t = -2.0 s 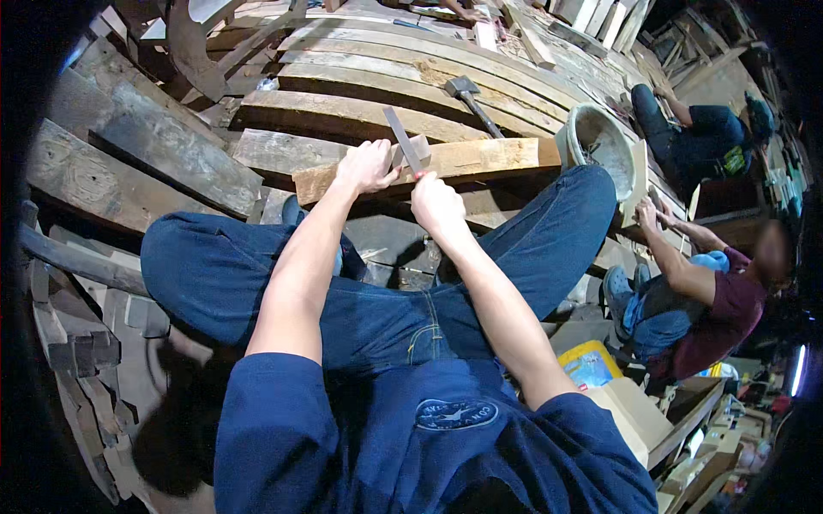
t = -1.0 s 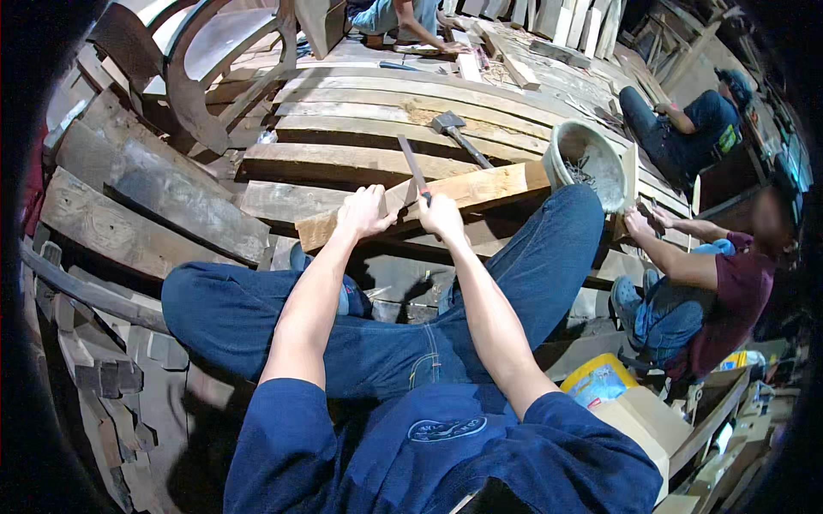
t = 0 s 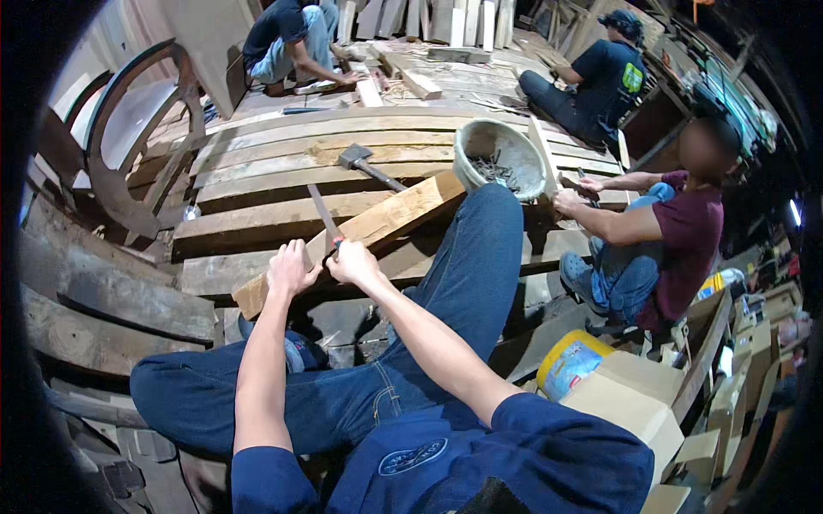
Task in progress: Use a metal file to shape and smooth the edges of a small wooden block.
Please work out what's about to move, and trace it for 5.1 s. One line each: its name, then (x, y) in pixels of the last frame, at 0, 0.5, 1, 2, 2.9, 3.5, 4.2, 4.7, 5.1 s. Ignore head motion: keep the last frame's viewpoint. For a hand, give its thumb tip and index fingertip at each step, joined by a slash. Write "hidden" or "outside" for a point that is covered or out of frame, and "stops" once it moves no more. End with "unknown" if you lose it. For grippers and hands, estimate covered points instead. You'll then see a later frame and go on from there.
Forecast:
metal file with red and black handle: (327, 220) (325, 220) (324, 218) (324, 218) (325, 218) (326, 217) (325, 218) (331, 218) (327, 243)
right hand: (330, 259)/(343, 259) (327, 263)/(343, 257) (327, 264)/(341, 257) (328, 262)/(342, 254) (328, 266)/(345, 254) (328, 265)/(346, 254) (328, 266)/(344, 255) (337, 256)/(347, 254) (350, 262)/(361, 260)

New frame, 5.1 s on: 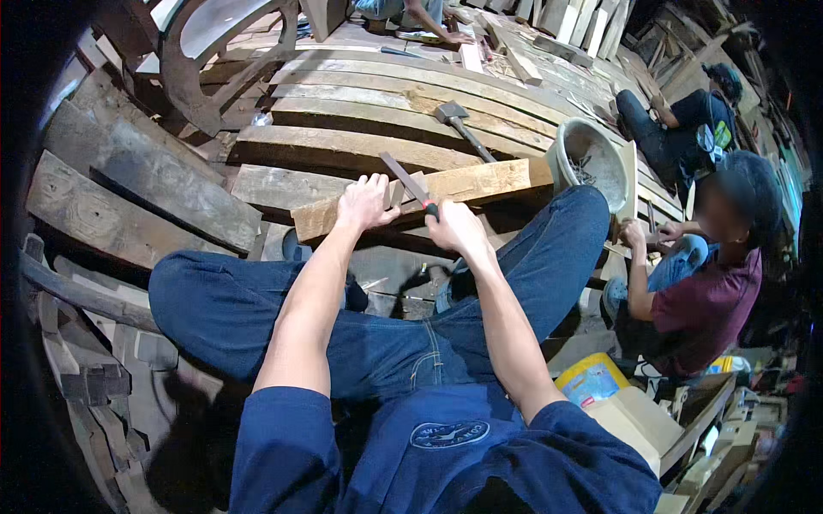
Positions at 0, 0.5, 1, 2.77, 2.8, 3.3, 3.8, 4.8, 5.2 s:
metal file with red and black handle: (411, 186) (411, 185) (412, 201) (405, 203) (412, 202) (412, 201) (411, 201) (406, 205) (415, 196)
small wooden block: (393, 191) (398, 193) (399, 191) (383, 203) stops
left hand: (394, 207)/(380, 184) (394, 209)/(382, 187) (389, 192)/(374, 179) (360, 88)/(347, 106) (365, 88)/(353, 104) (303, 65)/(374, 89) (296, 69)/(324, 116) (316, 68)/(338, 102) (381, 212)/(365, 183)
right hand: (430, 212)/(439, 214) (426, 224)/(434, 222) (427, 241)/(438, 236) (424, 245)/(436, 238) (426, 244)/(438, 237) (427, 245)/(438, 238) (425, 245)/(437, 239) (422, 246)/(433, 240) (427, 235)/(437, 241)

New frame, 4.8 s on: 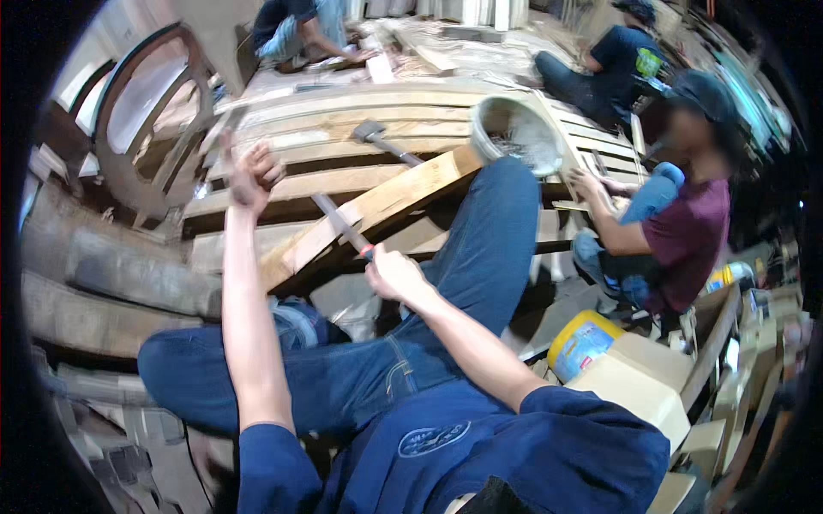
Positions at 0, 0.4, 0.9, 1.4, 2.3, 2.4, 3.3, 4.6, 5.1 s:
metal file with red and black handle: (348, 231) (354, 220) (366, 201) (365, 204) (357, 226) (357, 231) (349, 215) (350, 208) (354, 214)
small wooden block: (319, 238) (321, 237) (335, 221) stops
left hand: (227, 133)/(255, 158) (330, 244)/(310, 221) (332, 232)/(323, 217) (336, 245)/(328, 215) (347, 229)/(320, 217) (351, 232)/(322, 216) (337, 224)/(326, 217) (355, 229)/(327, 216) (357, 230)/(324, 218)
right hand: (373, 265)/(384, 256) (375, 253)/(387, 256) (381, 240)/(390, 245) (379, 240)/(389, 243) (381, 258)/(391, 251) (386, 269)/(397, 259) (369, 246)/(375, 222) (366, 237)/(367, 207) (373, 252)/(372, 222)

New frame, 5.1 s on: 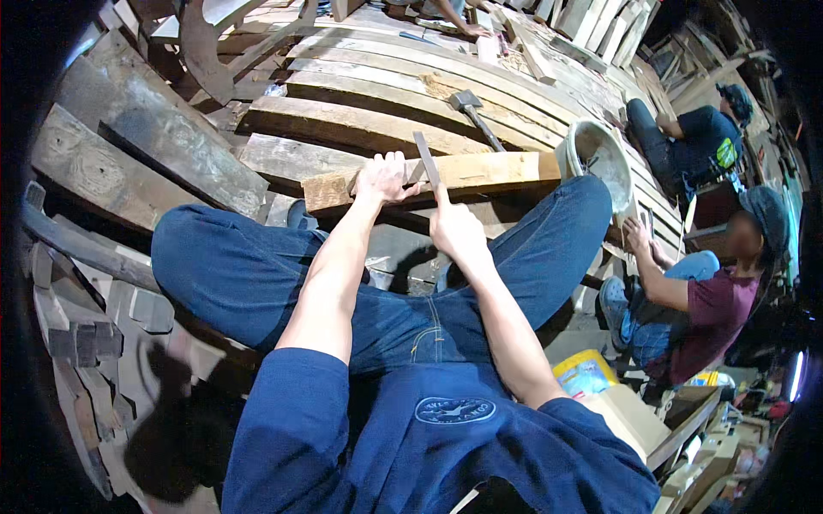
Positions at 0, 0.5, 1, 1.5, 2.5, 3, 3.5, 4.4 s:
metal file with red and black handle: (431, 170) (434, 181) (432, 184) (432, 179) (429, 170) (424, 161) (417, 157) (420, 165)
left hand: (421, 187)/(393, 163) (416, 187)/(393, 163) (417, 185)/(392, 162) (415, 185)/(391, 160) (416, 187)/(390, 161) (405, 169)/(396, 161) (399, 162)/(393, 160) (398, 167)/(394, 163)
right hand: (436, 213)/(444, 184) (438, 225)/(450, 196) (438, 231)/(448, 202) (435, 225)/(448, 204) (429, 205)/(440, 183) (425, 196)/(433, 175) (419, 193)/(431, 171) (422, 206)/(432, 182)

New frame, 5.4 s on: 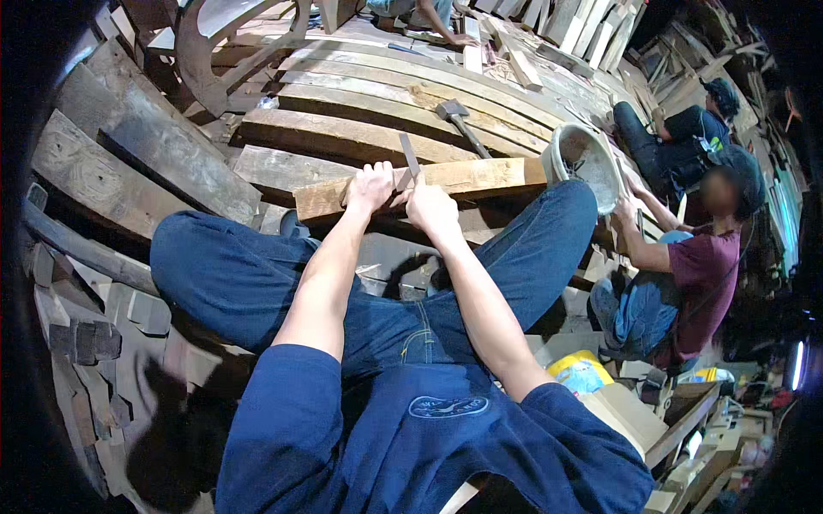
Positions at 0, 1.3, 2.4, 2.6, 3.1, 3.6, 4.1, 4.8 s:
metal file with red and black handle: (411, 162) (419, 164) (428, 178) (423, 171) (427, 165) (420, 167) (447, 187) (442, 190)
small wooden block: (400, 180) (402, 178) (400, 181) (400, 180) (405, 180) (400, 183) (381, 154) outside
left hand: (390, 181)/(383, 173) (408, 192)/(385, 173) (403, 196)/(382, 177) (404, 193)/(383, 172) (411, 195)/(390, 172) (404, 197)/(383, 176) (395, 162)/(363, 154) outside
right hand: (415, 189)/(421, 180) (425, 187)/(427, 188) (440, 201)/(438, 200) (435, 190)/(433, 189) (433, 181)/(434, 186) (429, 188)/(428, 192) (449, 218)/(456, 204) (432, 223)/(448, 212)

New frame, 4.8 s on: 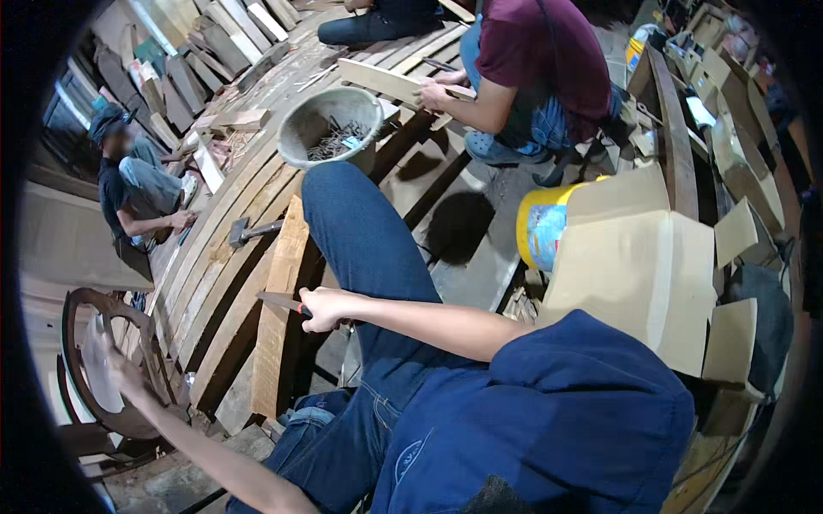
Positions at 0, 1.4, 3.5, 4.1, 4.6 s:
metal file with red and black handle: (285, 303) (292, 302) (263, 288) (248, 275) (237, 273)
small wooden block: (105, 344) (106, 269) (222, 340) (257, 336) (271, 318)
left hand: (112, 348)/(102, 333) (105, 265)/(108, 259) (231, 343)/(213, 347) (261, 331)/(245, 334) (278, 334)/(260, 332)
right hand: (308, 329)/(311, 302) (326, 322)/(316, 305) (277, 294)/(275, 289) (269, 294)/(270, 285) (255, 306)/(258, 280)

